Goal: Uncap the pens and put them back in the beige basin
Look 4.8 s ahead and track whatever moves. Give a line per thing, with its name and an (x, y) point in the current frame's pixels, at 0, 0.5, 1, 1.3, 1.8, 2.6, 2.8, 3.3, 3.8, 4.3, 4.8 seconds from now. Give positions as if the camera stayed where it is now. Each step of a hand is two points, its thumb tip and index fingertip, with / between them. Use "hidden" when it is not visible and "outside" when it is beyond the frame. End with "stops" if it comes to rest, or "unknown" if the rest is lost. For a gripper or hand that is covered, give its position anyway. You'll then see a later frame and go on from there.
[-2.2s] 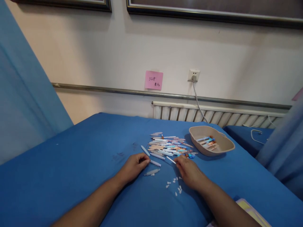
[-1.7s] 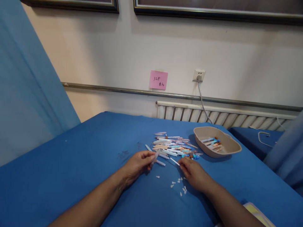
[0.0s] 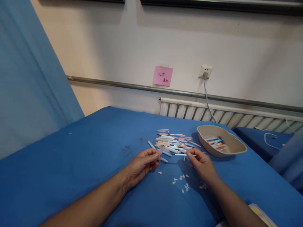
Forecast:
translucent lilac pen grip barrel: (159, 154) (161, 157) (161, 159) (164, 166) (165, 171) (166, 170) (167, 168) (158, 152) (158, 151) (159, 152) (161, 153)
white pen refill: (181, 154) (179, 156) (178, 159) (172, 166) (172, 170) (176, 167) (175, 164) (162, 144) (163, 143) (163, 146) (166, 147)
left hand: (160, 155)/(159, 156) (162, 157)/(160, 159) (164, 160)/(162, 160) (169, 169)/(167, 166) (170, 174)/(170, 173) (171, 173)/(170, 177) (170, 172)/(169, 174) (162, 154)/(160, 154) (162, 153)/(160, 154) (163, 154)/(161, 155) (165, 156)/(162, 156)
right hand: (187, 153)/(187, 158) (186, 155)/(186, 160) (185, 157)/(184, 162) (180, 163)/(175, 163) (178, 165)/(174, 164) (176, 171)/(173, 160) (184, 158)/(178, 153) (199, 146)/(197, 148) (197, 154)/(191, 145) (194, 158)/(192, 157) (207, 175)/(203, 171)

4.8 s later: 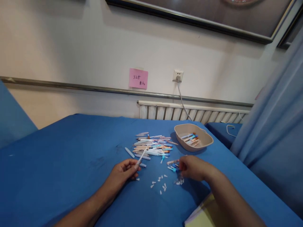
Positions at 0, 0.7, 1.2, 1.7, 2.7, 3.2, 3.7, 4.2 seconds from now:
translucent lilac pen grip barrel: (138, 163) (139, 166) (142, 171) (143, 173) (143, 172) (144, 174) (142, 180) (140, 179)
white pen refill: (143, 154) (144, 157) (149, 163) (151, 165) (151, 165) (153, 167) (151, 177) hidden
pale pink pen upper barrel: hidden (171, 172) (165, 167) (163, 167) (165, 157) (166, 161) (162, 173) (156, 175)
left hand: (142, 165)/(140, 166) (141, 168)/(142, 169) (145, 174)/(145, 173) (146, 176)/(145, 175) (146, 176)/(146, 175) (147, 178)/(147, 177) (147, 182)/(150, 182) (148, 181)/(149, 181)
right hand: (184, 174)/(181, 172) (168, 167)/(170, 164) (165, 158)/(166, 155) (164, 163)/(165, 159) (164, 157)/(162, 155) (164, 162)/(164, 163) (158, 176)/(157, 176) (157, 178)/(155, 178)

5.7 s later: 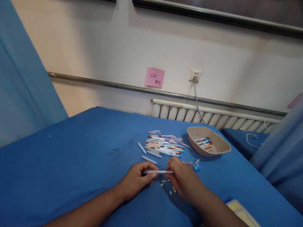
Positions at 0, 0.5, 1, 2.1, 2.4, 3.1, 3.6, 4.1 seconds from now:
translucent lilac pen grip barrel: (151, 172) (151, 170) (151, 171) (149, 172) (149, 169) (151, 170) (153, 169) (154, 164)
pale pink pen upper barrel: (166, 172) (166, 171) (166, 171) (166, 170) (166, 167) (164, 170) (170, 164) (166, 159)
left hand: (159, 175)/(159, 174) (159, 173)/(158, 172) (159, 173)/(157, 172) (156, 174)/(156, 176) (155, 170)/(155, 173) (156, 169)/(155, 175) (155, 171)/(154, 175) (156, 166)/(153, 168)
right hand: (168, 175)/(166, 172) (169, 173)/(167, 171) (169, 175)/(166, 173) (167, 173)/(165, 166) (168, 169)/(169, 171) (168, 164)/(170, 167) (183, 150)/(181, 154) (201, 150)/(207, 157)

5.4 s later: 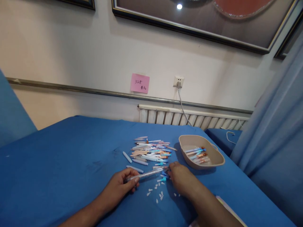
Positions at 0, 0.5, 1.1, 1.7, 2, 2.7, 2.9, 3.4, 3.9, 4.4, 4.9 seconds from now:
translucent lilac pen grip barrel: (135, 178) (136, 176) (136, 176) (136, 177) (136, 177) (137, 176) (139, 175) (137, 181) (168, 154) hidden hidden
pale pink pen upper barrel: (153, 172) (153, 171) (154, 170) (154, 171) (154, 171) (154, 172) (156, 170) (150, 175) (182, 148) hidden hidden
left hand: (141, 178)/(140, 179) (142, 176)/(140, 178) (142, 176)/(140, 178) (142, 177)/(140, 179) (142, 177)/(140, 178) (142, 177)/(141, 178) (141, 176)/(141, 178) (143, 183)/(141, 187) (173, 158)/(171, 158) (195, 152)/(193, 148) (148, 149)/(147, 148)
right hand: (172, 172)/(170, 171) (195, 167)/(195, 167) (183, 198)/(181, 181) (170, 177)/(167, 174) (176, 173)/(174, 169) (174, 168)/(171, 167) (167, 169)/(163, 163) (157, 167)/(155, 168) (161, 162)/(156, 158) (155, 171)/(146, 161) (163, 164)/(159, 164)

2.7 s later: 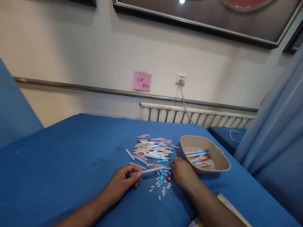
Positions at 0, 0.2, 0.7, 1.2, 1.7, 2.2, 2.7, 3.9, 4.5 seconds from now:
translucent lilac pen grip barrel: (139, 173) (141, 172) (140, 178) (170, 152) hidden hidden hidden hidden hidden
pale pink pen upper barrel: (156, 169) (158, 167) (152, 172) (184, 146) hidden hidden hidden hidden hidden
light blue pen grip barrel: (137, 166) (137, 166) (137, 166) (137, 166) (137, 166) (137, 166) (137, 166) (132, 167) (129, 162)
left hand: (144, 174)/(143, 175) (143, 173)/(143, 175) (145, 179)/(143, 184) (175, 155)/(173, 156) (197, 150)/(195, 146) (150, 147)/(149, 146) (134, 170)/(139, 165) (135, 166)/(136, 165) (131, 163)/(133, 165)
right hand: (175, 165)/(173, 164) (169, 167)/(164, 160) (159, 164)/(157, 165) (163, 159)/(158, 155) (157, 168)/(148, 158) (165, 161)/(161, 161) (167, 164)/(164, 166) (168, 171)/(164, 170) (166, 171)/(165, 172)

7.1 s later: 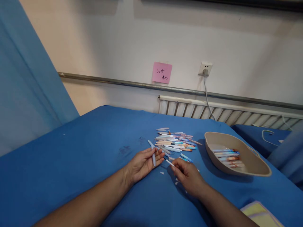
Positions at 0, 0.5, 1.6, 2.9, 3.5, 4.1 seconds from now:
light blue pen grip barrel: (154, 159) (155, 153) (165, 167) (157, 158) stops
white pen refill: (170, 163) (173, 157) (177, 164) (179, 154) stops
left hand: (157, 150)/(158, 149) (162, 156)/(162, 155) (169, 170)/(171, 169) (162, 160)/(161, 164) (163, 157)/(160, 161) (164, 159)/(161, 162)
right hand: (173, 167)/(173, 173) (176, 160)/(173, 165) (174, 164)/(173, 163) (187, 149)/(187, 155) stops

